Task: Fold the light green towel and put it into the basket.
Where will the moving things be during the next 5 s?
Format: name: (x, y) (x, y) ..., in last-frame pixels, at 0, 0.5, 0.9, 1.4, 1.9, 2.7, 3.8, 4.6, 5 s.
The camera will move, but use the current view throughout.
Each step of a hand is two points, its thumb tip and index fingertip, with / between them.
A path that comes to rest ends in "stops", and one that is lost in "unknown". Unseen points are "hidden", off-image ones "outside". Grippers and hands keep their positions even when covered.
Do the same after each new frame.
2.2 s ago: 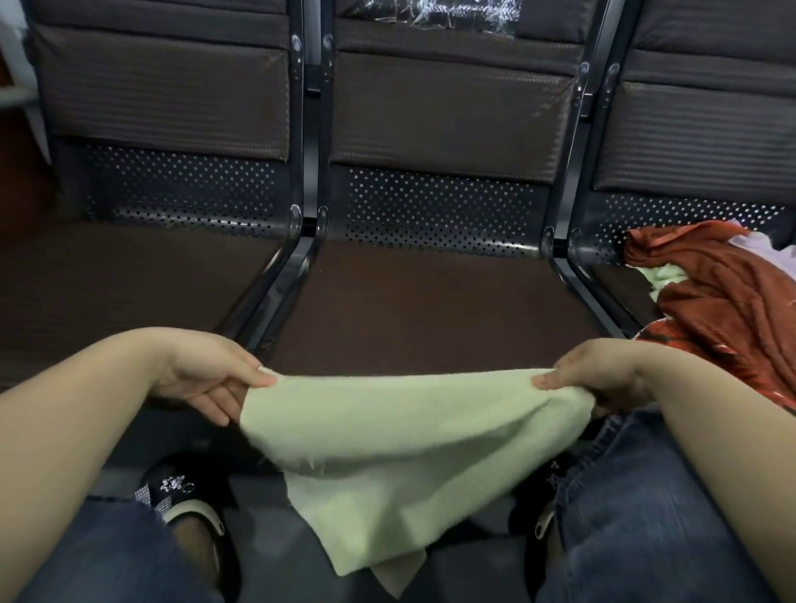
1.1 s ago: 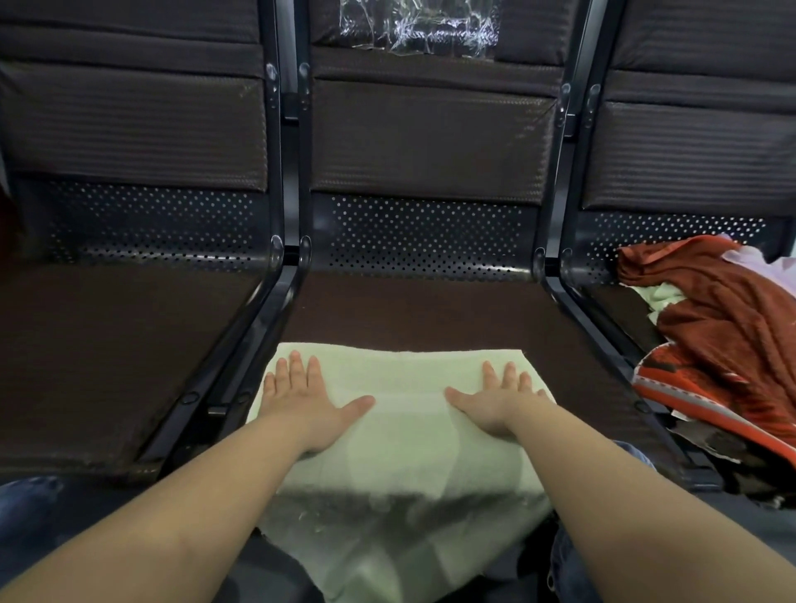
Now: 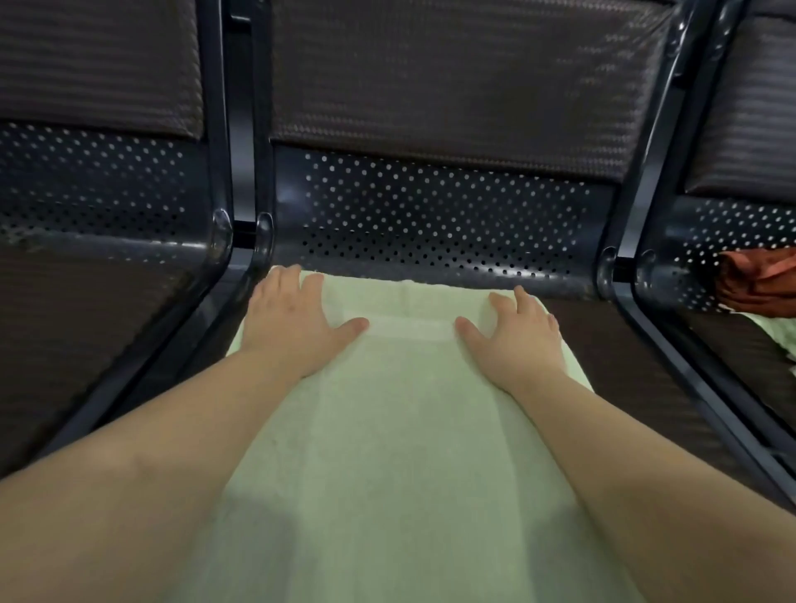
light green towel: (404, 460) (407, 517) (418, 570) outside outside outside (395, 585) outside outside
left hand: (364, 314)/(317, 271) (353, 438)/(328, 363) outside/(160, 520) (134, 598)/outside outside unknown
right hand: (463, 316)/(496, 287) (465, 433)/(483, 374) (605, 597)/(639, 494) (695, 602)/outside outside outside (533, 381)/(529, 398) outside outside

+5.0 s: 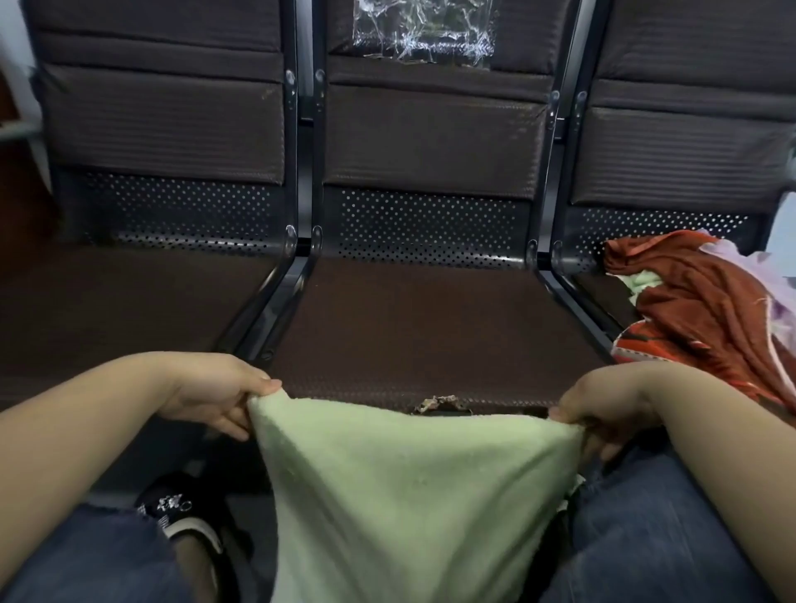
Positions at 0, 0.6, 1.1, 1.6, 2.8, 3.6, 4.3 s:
light green towel: (413, 497) (411, 427) (424, 392) (408, 342) (414, 341) (406, 335) (407, 331)
left hand: (279, 386)/(286, 409) (280, 327)/(272, 358) (309, 286)/(307, 292) (352, 290)/(331, 242) (295, 395)/(273, 400) (288, 374)/(269, 380) (276, 358)/(282, 366)
right hand: (549, 417)/(558, 439) (548, 335)/(563, 366) (529, 288)/(524, 294) (464, 294)/(487, 247) (531, 386)/(559, 391) (528, 344)/(545, 358) (539, 356)/(539, 353)

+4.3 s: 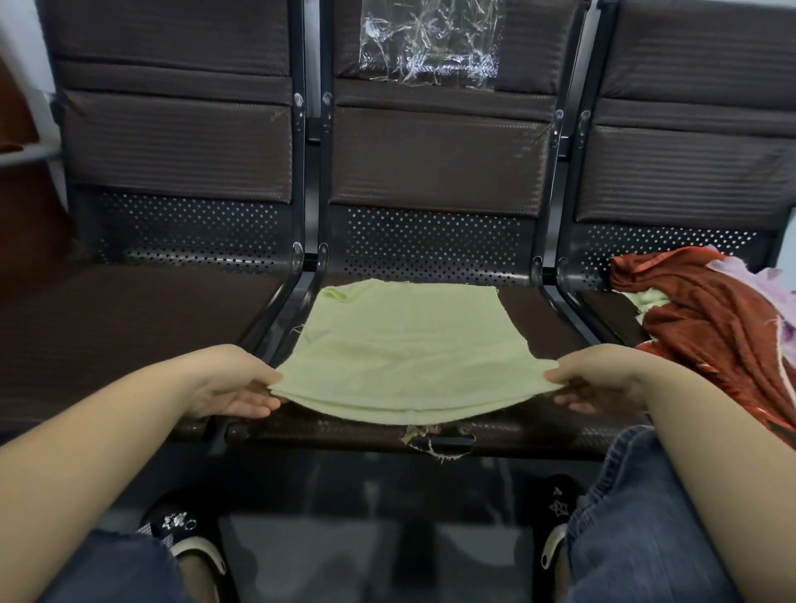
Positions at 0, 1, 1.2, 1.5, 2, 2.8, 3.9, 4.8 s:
light green towel: (410, 354) (408, 323) (404, 339) (400, 340) (389, 362) (379, 532) (409, 384) (419, 398)
left hand: (281, 381)/(286, 389) (296, 277)/(307, 262) (323, 326)/(330, 319) (343, 334)/(351, 326) (291, 332)/(303, 318) (247, 444)/(261, 455) (287, 252)/(297, 243) (286, 344)/(299, 347)
right hand: (542, 380)/(543, 377) (512, 278)/(509, 269) (484, 326)/(477, 325) (446, 325)/(438, 321) (483, 327)/(472, 326) (554, 446)/(539, 457) (525, 274)/(515, 252) (568, 349)/(560, 358)

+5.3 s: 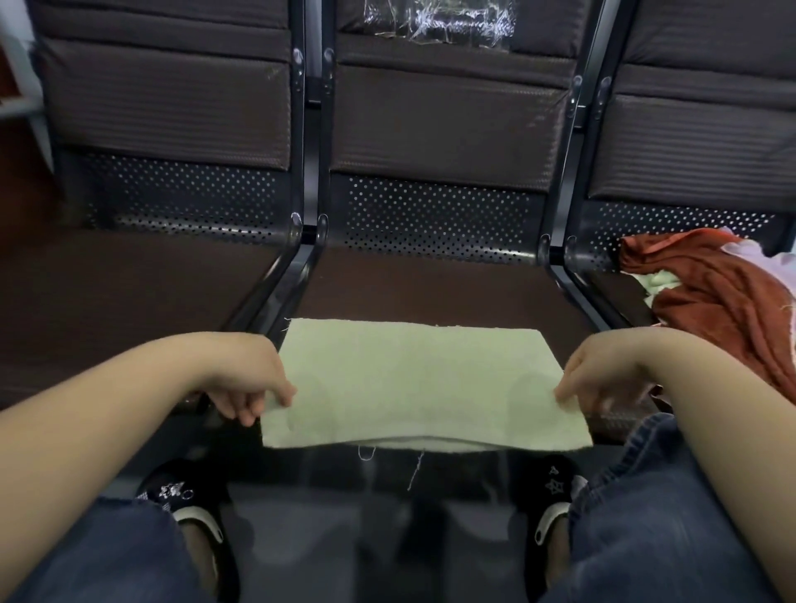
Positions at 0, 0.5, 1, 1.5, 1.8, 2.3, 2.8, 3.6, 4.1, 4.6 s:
light green towel: (420, 385) (415, 382) (412, 347) (424, 340) (420, 342) (411, 347) (399, 342) (471, 332) (465, 358) (449, 358)
left hand: (289, 396)/(279, 406) (390, 367)/(333, 331) (380, 346)/(354, 309) (298, 376)/(321, 344) (295, 386)/(306, 358) (319, 394)/(307, 390) (372, 314)/(357, 347) (451, 250)/(448, 266) (428, 305)/(405, 312) (399, 320)/(383, 342)
right hand: (555, 399)/(567, 406) (435, 366)/(483, 336) (431, 334)/(472, 308) (309, 369)/(327, 330) (294, 379)/(306, 336) (316, 393)/(328, 398) (377, 316)/(393, 342) (537, 306)/(528, 315) (549, 347)/(545, 349) (499, 347)/(511, 353)

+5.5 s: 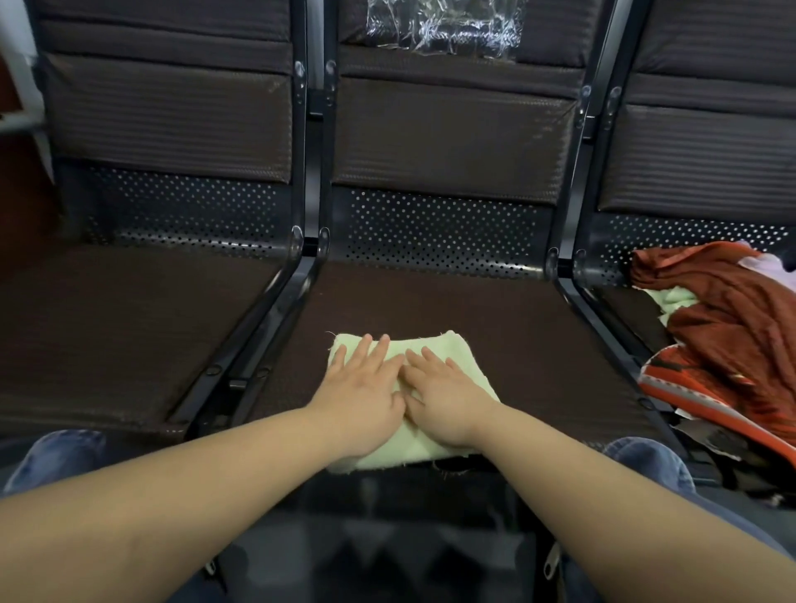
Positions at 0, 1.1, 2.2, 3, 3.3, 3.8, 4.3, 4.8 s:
light green towel: (408, 398) (411, 402) (429, 399) outside hidden outside outside outside
left hand: (398, 383)/(401, 343) (363, 393)/(326, 391) (360, 384)/(371, 353) outside outside outside outside outside
right hand: (397, 387)/(395, 356) (438, 383)/(473, 380) (491, 391)/(473, 351) outside unknown

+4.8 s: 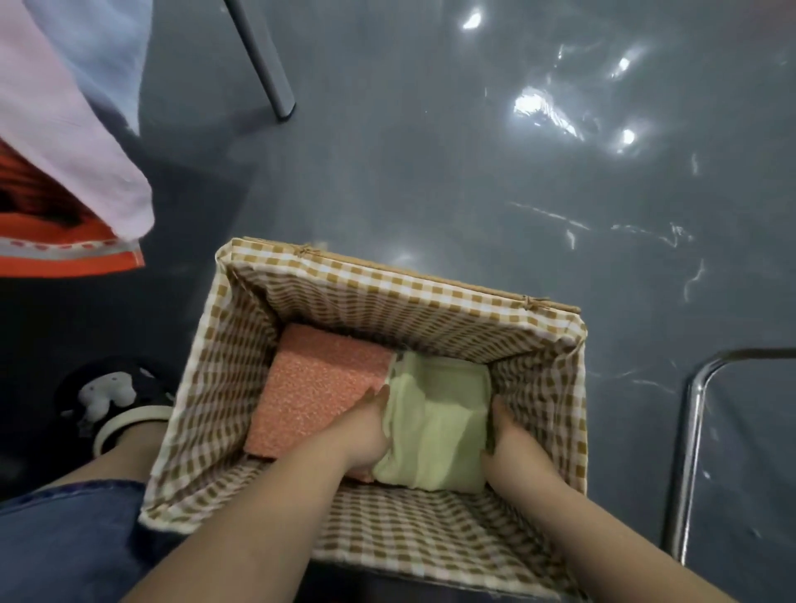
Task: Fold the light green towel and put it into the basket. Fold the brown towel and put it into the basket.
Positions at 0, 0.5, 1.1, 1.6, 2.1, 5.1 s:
light green towel: (435, 420) (420, 472) (420, 472) hidden hidden hidden
brown towel with orange trim: (44, 218) (44, 218) (44, 218) (44, 218) outside hidden
left hand: (393, 432)/(388, 376) (347, 408)/(351, 336) outside outside outside unknown
right hand: (478, 432)/(488, 382) (447, 424)/(456, 348) (181, 334)/(105, 237) outside outside unknown

